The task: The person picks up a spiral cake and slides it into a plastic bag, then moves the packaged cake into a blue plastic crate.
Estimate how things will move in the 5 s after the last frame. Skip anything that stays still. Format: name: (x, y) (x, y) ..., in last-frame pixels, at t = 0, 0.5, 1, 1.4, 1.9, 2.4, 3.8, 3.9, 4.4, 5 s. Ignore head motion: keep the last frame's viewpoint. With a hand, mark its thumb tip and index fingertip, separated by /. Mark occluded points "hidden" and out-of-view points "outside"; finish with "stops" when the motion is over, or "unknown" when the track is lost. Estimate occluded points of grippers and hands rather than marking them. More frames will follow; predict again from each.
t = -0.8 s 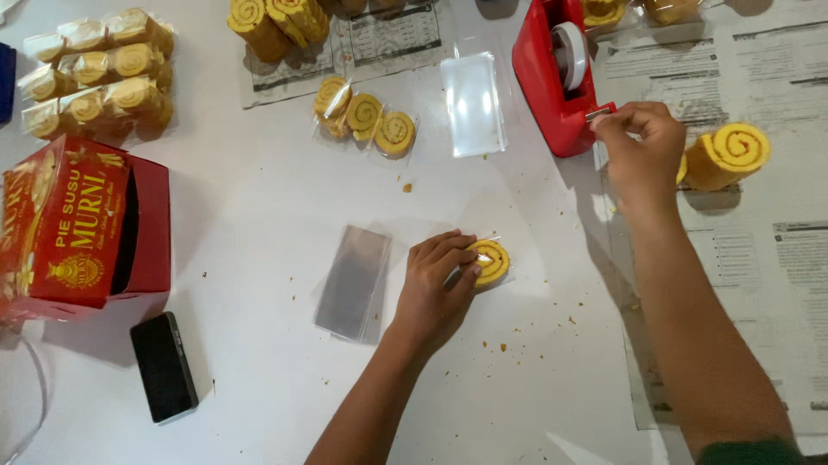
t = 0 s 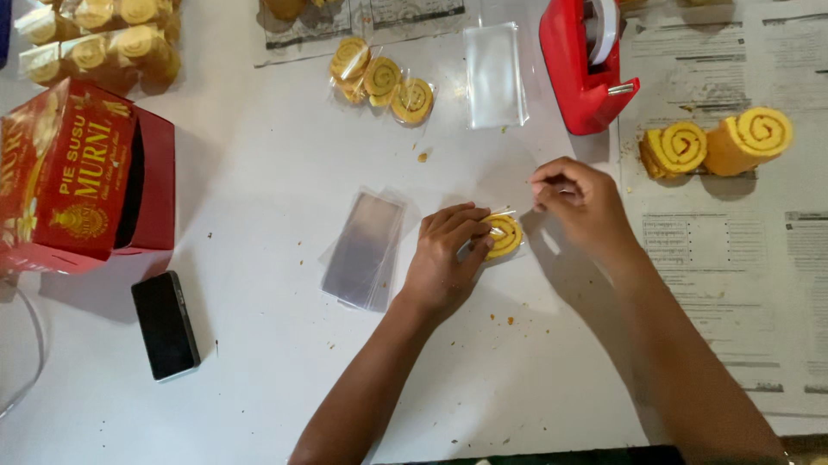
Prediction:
small strip of clear tape: (529, 189) (508, 212) (504, 220) (504, 225) hidden hidden hidden hidden hidden hidden
left hand: (490, 239)/(490, 231) (488, 239)/(490, 230) (488, 240)/(489, 234) (487, 242)/(488, 235) (487, 243)/(490, 234) (486, 242)/(489, 233) (487, 242)/(489, 233) (487, 242)/(490, 234) (487, 244)/(489, 236) (502, 266)/(490, 214)
right hand: (536, 191)/(535, 180) (523, 221)/(512, 206) (521, 231)/(514, 218) (522, 227)/(517, 224) (519, 232)/(508, 203) (520, 235)/(502, 206) (518, 221)/(506, 196) (520, 224)/(508, 192) (509, 237)/(503, 194) (511, 265)/(495, 209)

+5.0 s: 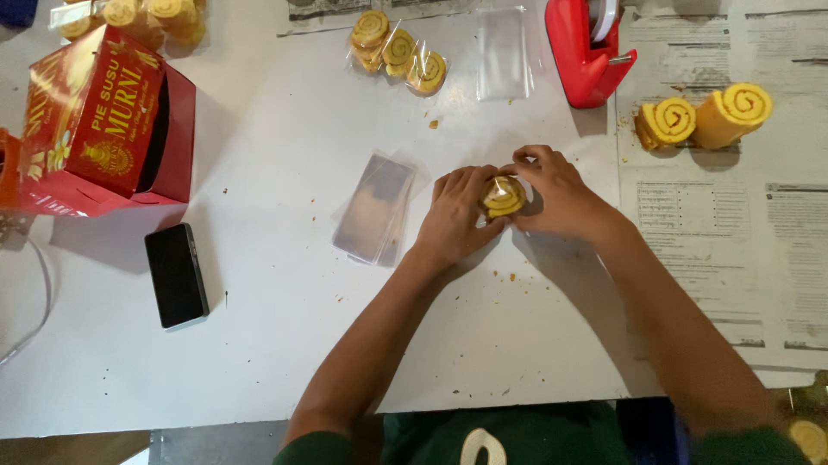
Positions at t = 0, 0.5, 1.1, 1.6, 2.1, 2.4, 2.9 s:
yellow spiral cake in clear plastic bag: (502, 196) (507, 202) (511, 210) (519, 224) (623, 270) (769, 380) outside
left hand: (507, 224)/(498, 174) (510, 228)/(504, 181) (507, 210)/(495, 181) (510, 225)/(506, 188) (615, 264)/(615, 231) (786, 383)/(789, 345) outside
right hand: (515, 225)/(501, 173) (519, 223)/(529, 160) (524, 223)/(526, 200) (526, 226)/(525, 221) (620, 285)/(627, 262) (747, 382)/(759, 372) outside

